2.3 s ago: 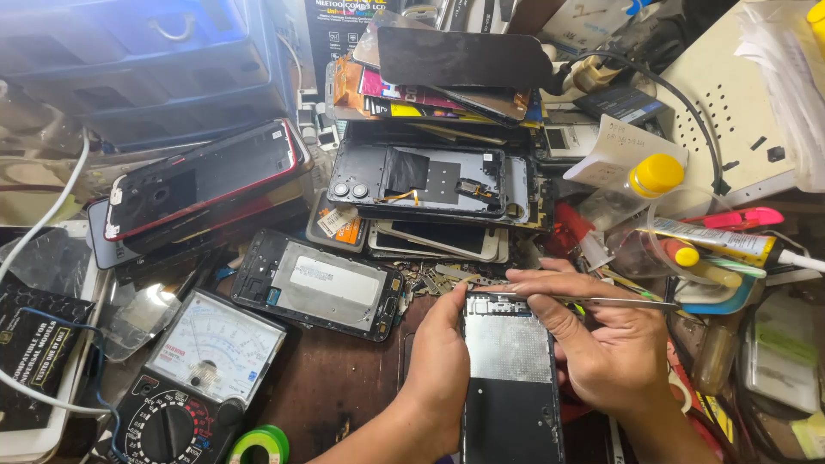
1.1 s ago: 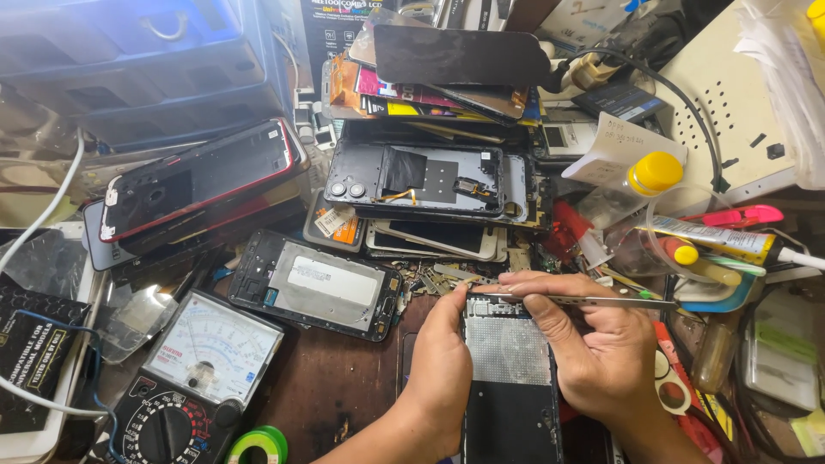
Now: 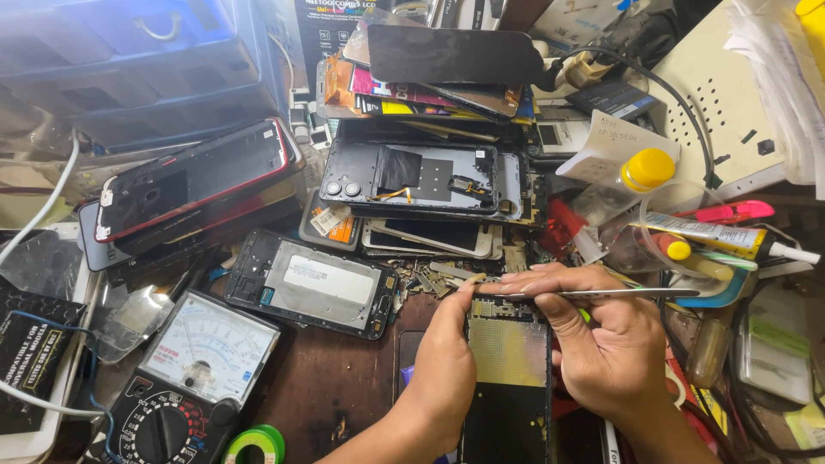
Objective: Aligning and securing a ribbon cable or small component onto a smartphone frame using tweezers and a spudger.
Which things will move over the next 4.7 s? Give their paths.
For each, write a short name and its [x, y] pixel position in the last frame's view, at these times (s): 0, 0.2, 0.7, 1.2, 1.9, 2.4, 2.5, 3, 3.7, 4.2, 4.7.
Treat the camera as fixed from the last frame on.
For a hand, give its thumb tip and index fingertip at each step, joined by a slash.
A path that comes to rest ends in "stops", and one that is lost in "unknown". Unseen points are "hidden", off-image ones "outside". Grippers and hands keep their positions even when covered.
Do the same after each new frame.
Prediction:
left hand: [465, 288]/[509, 285] [462, 298]/[479, 280] [467, 301]/[489, 283] [470, 295]/[498, 283] [470, 303]/[489, 283] [470, 301]/[494, 283] [472, 299]/[494, 283] [470, 297]/[497, 283] [471, 307]/[489, 284] [469, 300]/[488, 277] [463, 287]/[504, 289]

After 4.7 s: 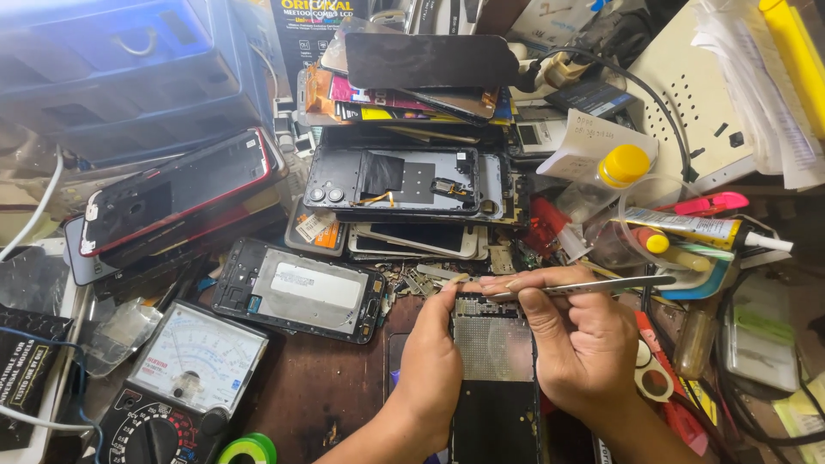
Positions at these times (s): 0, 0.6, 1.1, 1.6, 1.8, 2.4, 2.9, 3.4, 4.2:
left hand: [448, 286]/[489, 286] [450, 296]/[470, 277] [454, 300]/[470, 282] [453, 299]/[469, 278] [452, 293]/[474, 280] [452, 292]/[484, 280] [455, 305]/[475, 280] [455, 304]/[473, 281] [449, 298]/[476, 284]
right hand: [526, 288]/[508, 287] [518, 290]/[504, 285] [514, 288]/[493, 292] [515, 289]/[495, 291] [529, 287]/[514, 283] [524, 292]/[509, 290] [522, 287]/[510, 287] [519, 290]/[491, 293] [517, 294]/[501, 290]

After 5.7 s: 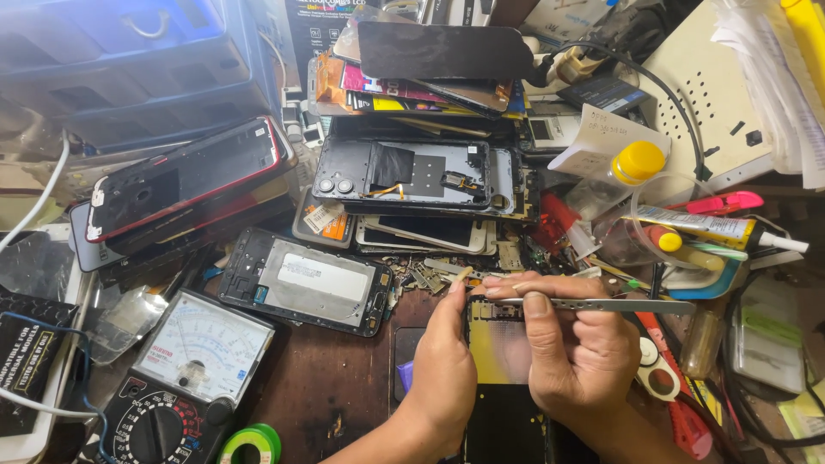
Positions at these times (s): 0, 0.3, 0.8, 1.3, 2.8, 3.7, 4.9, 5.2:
metal tweezers: [593, 304] [587, 304] [581, 306] [599, 302] [596, 302] [631, 309] [607, 306] [694, 316]
left hand: [455, 292]/[471, 272] [457, 292]/[479, 273] [457, 297]/[472, 276] [458, 291]/[485, 278] [457, 296]/[481, 278] [453, 277]/[526, 278] [445, 271]/[524, 285] [446, 269]/[520, 274]
right hand: [535, 293]/[509, 288] [527, 295]/[505, 285] [526, 293]/[503, 285] [540, 289]/[522, 281] [539, 290]/[531, 279] [568, 292]/[556, 284] [559, 286]/[564, 259] [715, 309]/[601, 267]

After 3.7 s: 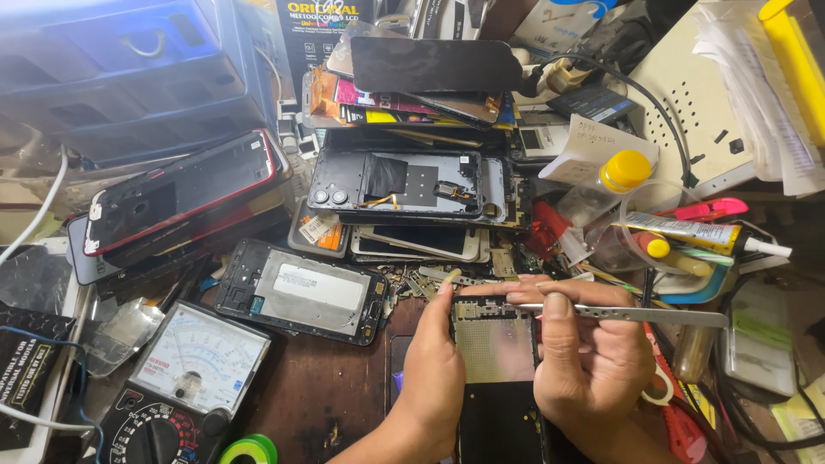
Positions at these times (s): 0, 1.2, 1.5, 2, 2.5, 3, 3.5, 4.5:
black smartphone frame with silver plate: [498, 382] [498, 382] [493, 374] stops
metal tweezers: [619, 313] [595, 310] [678, 319] [589, 307] [613, 302] [648, 297] [621, 289] [604, 291]
left hand: [446, 283]/[517, 284] [438, 277]/[516, 290] [440, 275]/[512, 279] [438, 281]/[508, 283] [431, 277]/[497, 292] [441, 274]/[510, 273] [428, 273]/[504, 272] [434, 277]/[511, 274]
right hand: [558, 297]/[546, 289] [549, 291]/[553, 264] [697, 313]/[590, 272] [528, 296]/[538, 260] [558, 268]/[572, 246] [613, 282]/[592, 251] [558, 277]/[545, 270] [545, 282]/[525, 281]

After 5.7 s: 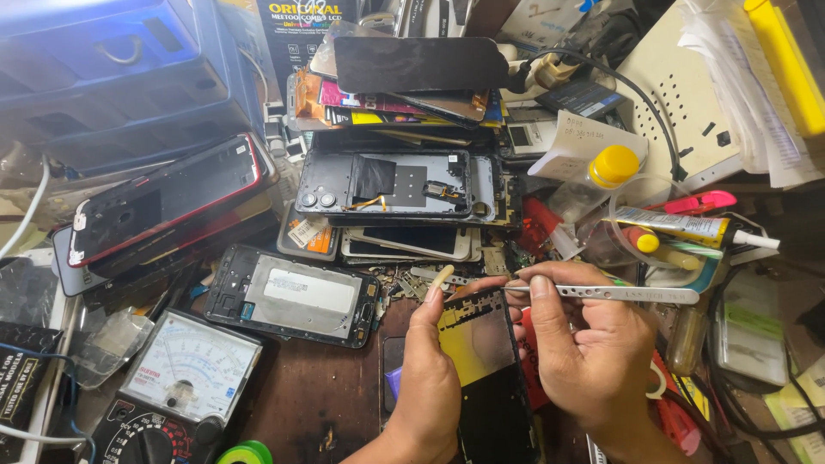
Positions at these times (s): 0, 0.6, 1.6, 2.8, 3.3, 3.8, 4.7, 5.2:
left hand: [439, 291]/[505, 274] [421, 281]/[492, 270] [425, 283]/[500, 274] [435, 298]/[481, 279] [419, 283]/[496, 272] [429, 285]/[499, 273] [416, 286]/[493, 273] [419, 286]/[491, 274]

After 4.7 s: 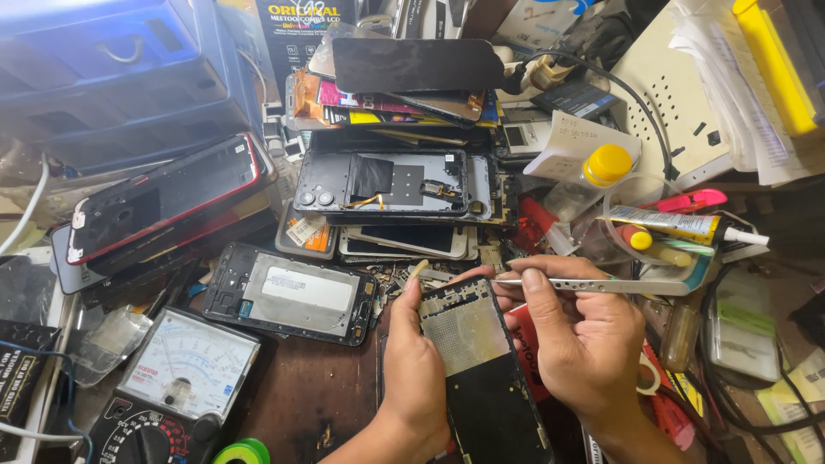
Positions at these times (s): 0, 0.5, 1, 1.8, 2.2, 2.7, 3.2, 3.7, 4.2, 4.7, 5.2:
metal tweezers: [590, 285] [581, 291] [581, 288] [580, 287] [578, 287] [577, 284] [577, 283] [573, 287] [574, 291] [593, 282] [601, 282]
left hand: [412, 281]/[488, 269] [416, 281]/[487, 270] [419, 282]/[494, 274] [412, 280]/[482, 269] [414, 279]/[485, 269] [415, 280]/[486, 270] [417, 280]/[488, 268] [412, 280]/[484, 268] [419, 282]/[488, 271] [432, 289]/[493, 270] [441, 292]/[507, 278]
right hand: [532, 273]/[517, 266] [522, 274]/[507, 269] [524, 274]/[505, 274] [523, 274]/[504, 274] [520, 274]/[500, 274] [519, 273]/[503, 274] [520, 272]/[505, 272] [516, 271]/[497, 276] [517, 275]/[496, 279] [532, 268]/[518, 269] [540, 270]/[527, 261]

